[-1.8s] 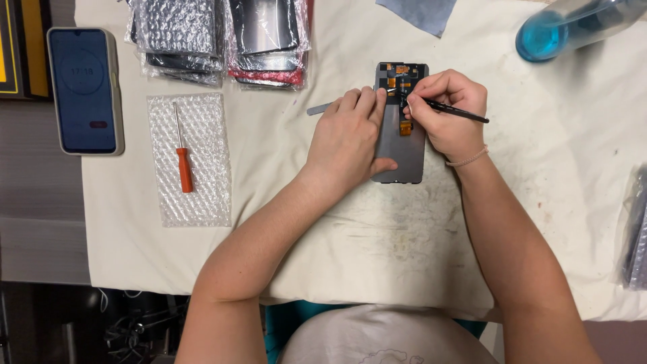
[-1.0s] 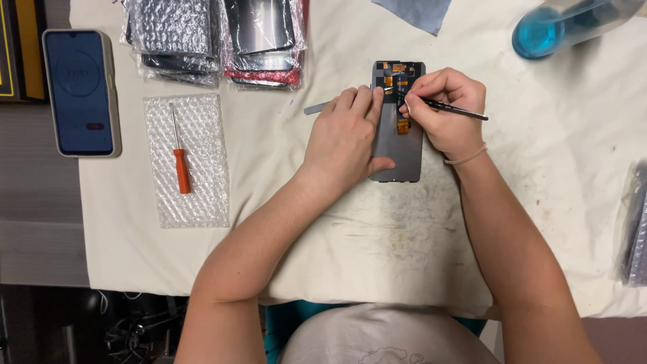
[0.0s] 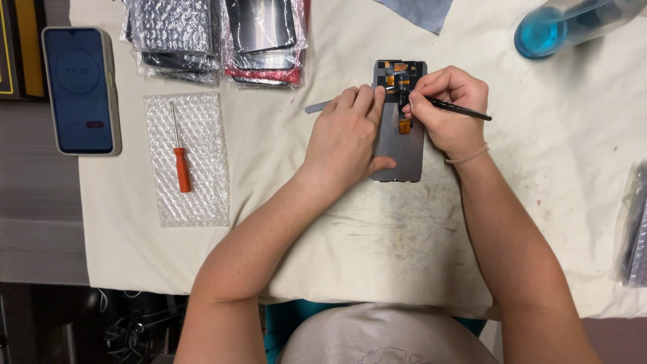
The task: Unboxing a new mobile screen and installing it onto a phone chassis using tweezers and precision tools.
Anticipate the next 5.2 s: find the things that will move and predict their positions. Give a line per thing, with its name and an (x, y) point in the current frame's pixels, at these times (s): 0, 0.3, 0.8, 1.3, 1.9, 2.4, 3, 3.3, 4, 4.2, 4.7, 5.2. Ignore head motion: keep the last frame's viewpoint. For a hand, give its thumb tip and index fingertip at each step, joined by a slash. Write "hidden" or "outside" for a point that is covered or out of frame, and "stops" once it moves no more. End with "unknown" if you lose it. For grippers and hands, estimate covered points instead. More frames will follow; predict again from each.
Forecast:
black thin-handled brush: (448, 106) (445, 107) (462, 96) (458, 87) (454, 87) (453, 88) stops
metal tweezers: (328, 105) (328, 104) (329, 102) (341, 96) stops
left hand: (393, 167)/(377, 92) (393, 167)/(378, 92) (394, 168)/(378, 89) (399, 165)/(396, 88) (416, 180)/(407, 91) stops
right hand: (411, 93)/(422, 97) (408, 95)/(420, 97) (426, 79)/(442, 86) (427, 69)/(439, 79) (421, 72)/(431, 81) (424, 71)/(432, 77) (422, 70)/(430, 75) (421, 70)/(430, 75) (419, 73)/(428, 78) (421, 73)/(429, 77) (418, 72)/(427, 75) (417, 69)/(424, 73)

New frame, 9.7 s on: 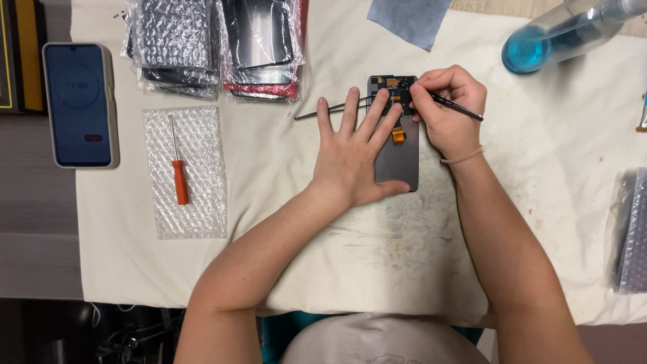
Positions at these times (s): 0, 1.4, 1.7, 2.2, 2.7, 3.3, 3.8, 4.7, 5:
black thin-handled brush: (443, 101) (435, 98) (428, 99) stops
right hand: (414, 85)/(423, 93) (406, 81)/(418, 92) (398, 85)/(407, 92) (398, 85)/(408, 93) (399, 84)/(409, 92) (399, 82)/(408, 86) (401, 81)/(410, 85) (401, 83)/(412, 90) (402, 82)/(412, 90)

